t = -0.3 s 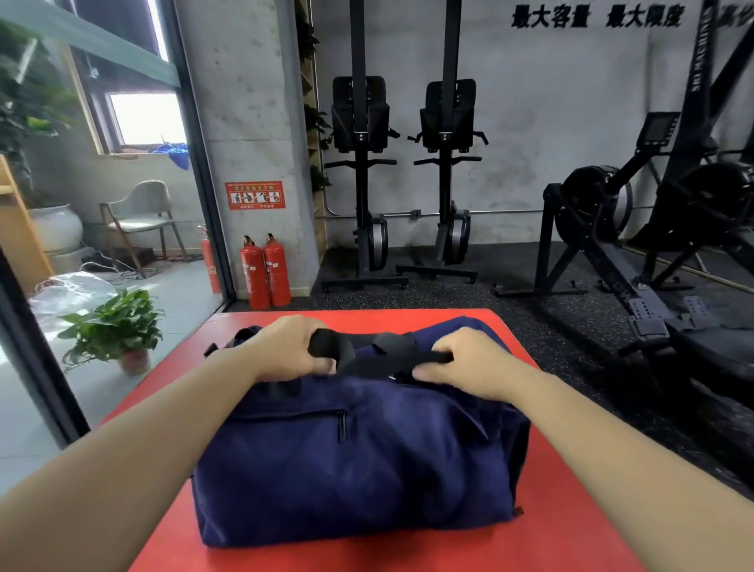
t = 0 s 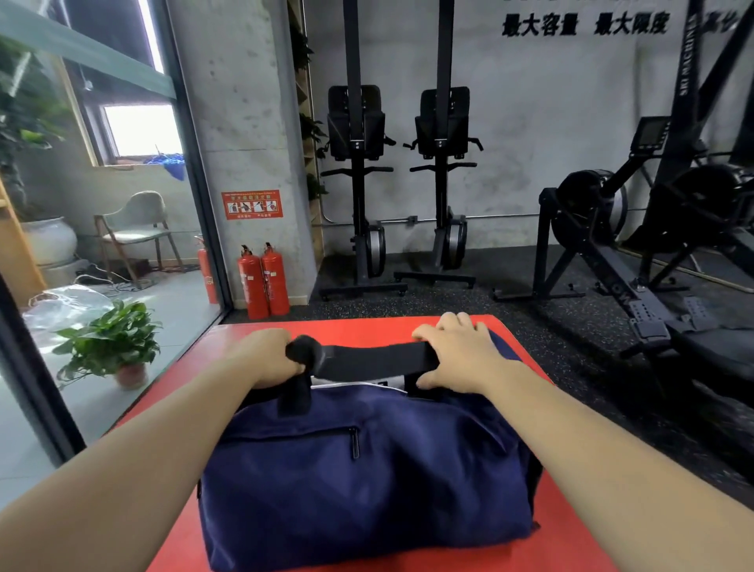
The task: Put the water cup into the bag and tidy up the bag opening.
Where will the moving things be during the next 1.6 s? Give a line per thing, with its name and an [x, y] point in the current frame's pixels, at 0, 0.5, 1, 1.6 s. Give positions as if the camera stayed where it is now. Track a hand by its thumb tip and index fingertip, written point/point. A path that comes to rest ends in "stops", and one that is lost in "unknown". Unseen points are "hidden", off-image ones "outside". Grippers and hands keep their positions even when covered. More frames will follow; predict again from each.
navy blue duffel bag: [370, 454] [373, 434] [373, 444] [368, 447]
left hand: [302, 361]/[289, 354] [289, 309]/[273, 313] [321, 362]/[313, 317] [327, 407]/[328, 349]
right hand: [419, 379]/[415, 336] [438, 289]/[440, 299] [434, 373]/[426, 324] [434, 396]/[428, 337]

